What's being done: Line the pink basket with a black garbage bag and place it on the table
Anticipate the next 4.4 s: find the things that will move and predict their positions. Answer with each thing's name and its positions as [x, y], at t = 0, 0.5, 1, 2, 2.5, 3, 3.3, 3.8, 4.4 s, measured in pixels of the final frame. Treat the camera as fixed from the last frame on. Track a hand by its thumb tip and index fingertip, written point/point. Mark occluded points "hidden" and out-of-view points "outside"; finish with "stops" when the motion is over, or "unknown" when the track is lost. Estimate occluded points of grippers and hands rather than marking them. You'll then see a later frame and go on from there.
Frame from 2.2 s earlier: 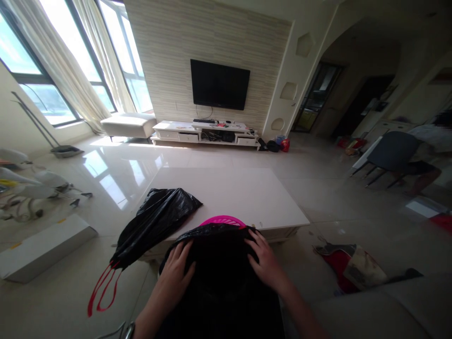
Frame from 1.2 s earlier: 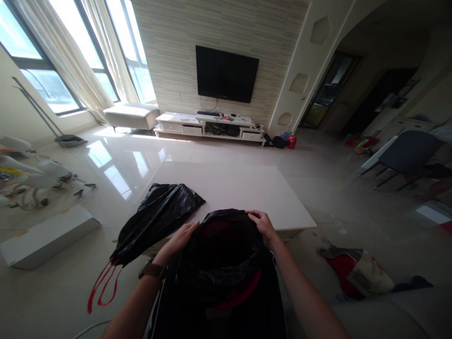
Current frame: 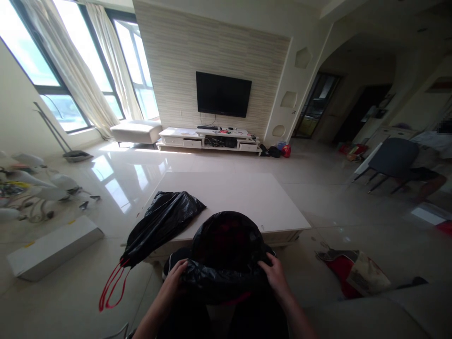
pink plastic basket: [226, 256] [230, 246] [236, 242] [219, 247] [219, 242] [219, 243] [231, 243] [229, 243] [229, 252]
black garbage bag: [226, 258] [229, 256] [238, 249] [219, 254] [217, 250] [219, 251] [232, 251] [232, 252] [227, 264]
left hand: [189, 265]/[190, 260] [194, 276]/[189, 248] [197, 283]/[199, 269] [192, 281]/[188, 270] [188, 282]/[190, 277] [197, 282]/[193, 270] [200, 296]/[195, 269] [179, 276]/[179, 263] [162, 270]/[163, 260]
right hand: [258, 261]/[256, 257] [268, 259]/[267, 256] [274, 259]/[273, 252] [263, 266]/[261, 260] [257, 276]/[257, 261] [263, 268]/[261, 255] [264, 265]/[266, 254] [268, 265]/[269, 258] [270, 264]/[271, 255]

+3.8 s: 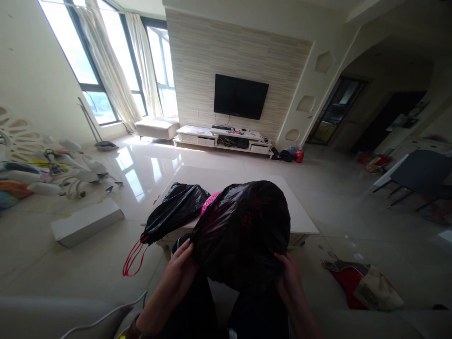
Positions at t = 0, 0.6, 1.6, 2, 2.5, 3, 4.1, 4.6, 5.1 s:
pink plastic basket: [237, 232] [237, 239] [237, 247] [237, 247] [240, 246] [236, 245] [239, 255] [232, 240] [230, 240]
black garbage bag: [242, 236] [237, 245] [234, 256] [237, 256] [240, 252] [240, 255] [239, 260] [239, 271] [233, 272]
left hand: [197, 245]/[197, 237] [185, 238]/[184, 233] unknown
right hand: [274, 253]/[274, 248] [276, 252]/[276, 246] [281, 251]/[282, 245] [281, 251]/[281, 244] [283, 251]/[284, 244] [283, 251]/[282, 245] [278, 252]/[276, 255] [283, 270]/[277, 268] [281, 271]/[276, 270]

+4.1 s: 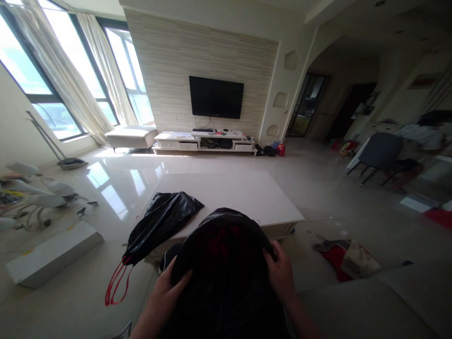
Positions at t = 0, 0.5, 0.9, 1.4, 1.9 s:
pink plastic basket: [226, 256] [215, 243] [214, 243] [225, 245] [221, 244]
black garbage bag: [226, 262] [224, 273] [219, 275] [227, 262] [216, 263]
left hand: [194, 270]/[190, 252] [185, 265]/[184, 264] [175, 253]/[175, 251] [195, 274]/[190, 250] [168, 269]/[168, 265]
right hand: [263, 246]/[262, 249] [268, 262]/[262, 261] [266, 264]/[260, 264] [269, 256]/[265, 254] [264, 249]/[265, 237]

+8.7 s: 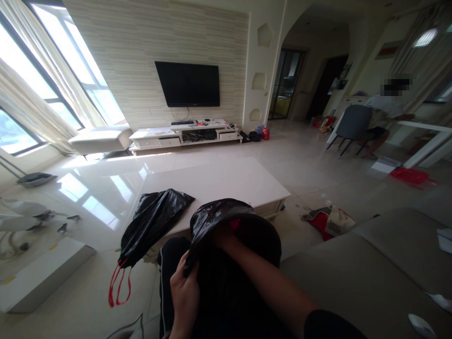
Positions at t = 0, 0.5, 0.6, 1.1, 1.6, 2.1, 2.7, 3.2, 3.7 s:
pink plastic basket: [232, 247] [230, 247] [230, 247] [229, 248] [211, 239] [219, 235] [224, 253] [222, 257] [223, 252]
black garbage bag: [232, 252] [230, 253] [230, 253] [229, 253] [211, 245] [219, 241] [225, 257] [222, 263] [223, 257]
left hand: [199, 257]/[195, 248] [196, 256]/[193, 249] [195, 256]/[193, 249] [195, 255]/[193, 249] [180, 257]/[177, 254] [184, 261]/[183, 252] [177, 255]/[177, 248] [170, 256]/[169, 259] [188, 272]/[183, 249]

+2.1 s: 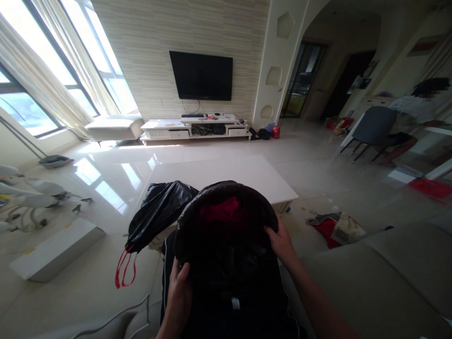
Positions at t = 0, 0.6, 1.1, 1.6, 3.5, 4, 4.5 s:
pink plastic basket: [225, 232] [229, 251] [226, 255] [228, 250] [228, 245] [234, 247] [228, 244]
black garbage bag: [225, 238] [229, 255] [226, 261] [228, 256] [228, 249] [234, 251] [228, 247]
left hand: [188, 255]/[187, 245] [182, 248]/[182, 240] [175, 248]/[173, 250] [192, 267]/[188, 243] [197, 258]/[198, 250] [200, 259]/[203, 248] [197, 253]/[198, 248]
right hand: [265, 224]/[262, 215] [267, 226]/[268, 230] [268, 226]/[270, 230] [265, 220]/[265, 226] unknown

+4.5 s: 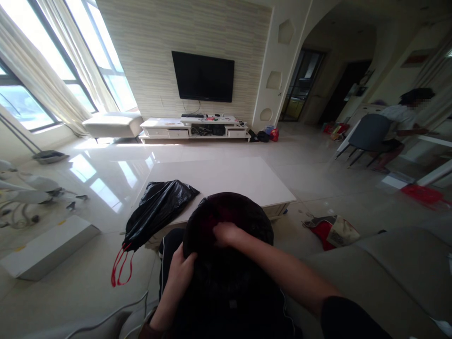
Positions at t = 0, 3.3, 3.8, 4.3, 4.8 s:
pink plastic basket: [227, 243] [219, 224] [233, 226] [221, 239] [224, 242]
black garbage bag: [227, 247] [220, 230] [233, 231] [221, 246] [224, 247]
left hand: [198, 251]/[198, 247] [189, 249]/[184, 241] [172, 239]/[176, 229] [174, 242]/[176, 238] [163, 241]/[169, 233]
right hand: [213, 244]/[213, 236] [276, 222]/[267, 224] [269, 221]/[270, 218] [266, 224]/[265, 224] [267, 223]/[266, 221]

